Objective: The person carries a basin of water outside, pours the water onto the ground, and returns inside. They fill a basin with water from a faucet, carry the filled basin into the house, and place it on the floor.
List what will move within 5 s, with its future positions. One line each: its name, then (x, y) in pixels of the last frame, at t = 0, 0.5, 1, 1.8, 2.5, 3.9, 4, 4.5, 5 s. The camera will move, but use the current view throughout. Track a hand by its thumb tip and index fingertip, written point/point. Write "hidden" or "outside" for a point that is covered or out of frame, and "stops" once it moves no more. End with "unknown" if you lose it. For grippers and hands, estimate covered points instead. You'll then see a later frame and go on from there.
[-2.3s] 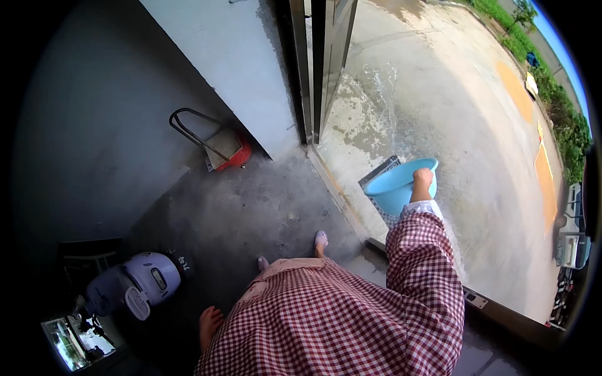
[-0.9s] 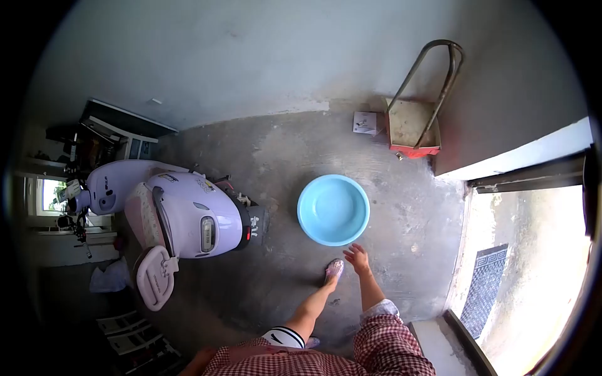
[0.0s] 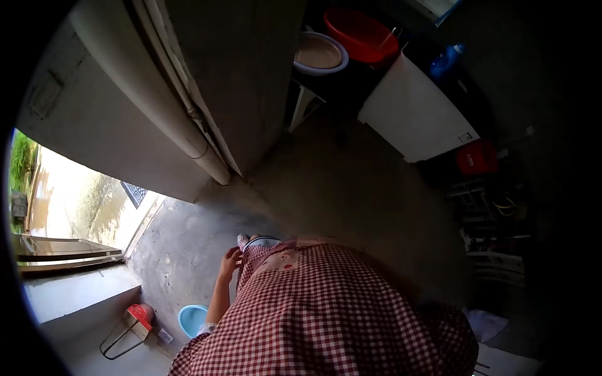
left hand: (237, 251)/(240, 249) (309, 192)/(310, 189) (371, 91)/(367, 92) (389, 49)/(388, 48) (357, 48)/(351, 44) (365, 35)/(363, 35) stops
right hand: (348, 262)/(346, 262) (372, 221)/(367, 222) (422, 180)/(418, 182) (414, 61)/(411, 60) (381, 40)/(378, 44) (380, 39)/(376, 41) (380, 39)/(376, 41) (379, 40)/(375, 42) (384, 35)/(380, 37)

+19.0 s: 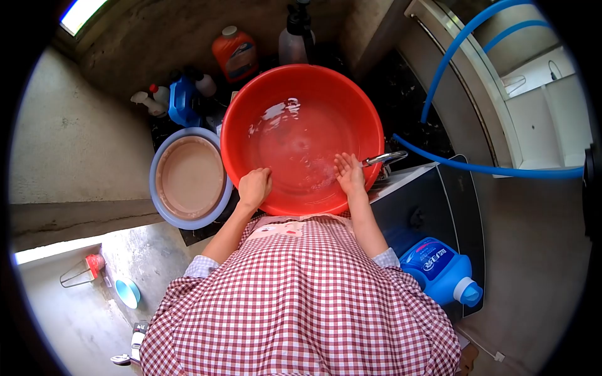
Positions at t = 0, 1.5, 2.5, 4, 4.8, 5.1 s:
left hand: (270, 176)/(268, 173) (270, 176)/(268, 174) (270, 176)/(268, 175) (270, 175)/(272, 169) (236, 106)/(232, 105) (225, 113)/(224, 110)

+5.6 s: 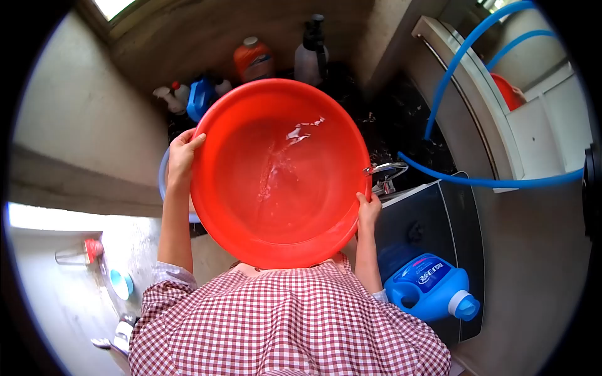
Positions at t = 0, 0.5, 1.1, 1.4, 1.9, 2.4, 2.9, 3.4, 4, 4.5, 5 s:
large red plastic basin: (280, 174) (235, 250) outside outside outside outside outside outside outside outside outside
left hand: (203, 133)/(205, 129) (152, 266)/(152, 258) outside outside outside outside outside unknown
right hand: (359, 193)/(362, 191) (329, 212)/(331, 205) (183, 351)/(179, 343) outside outside outside outside outside outside outside outside

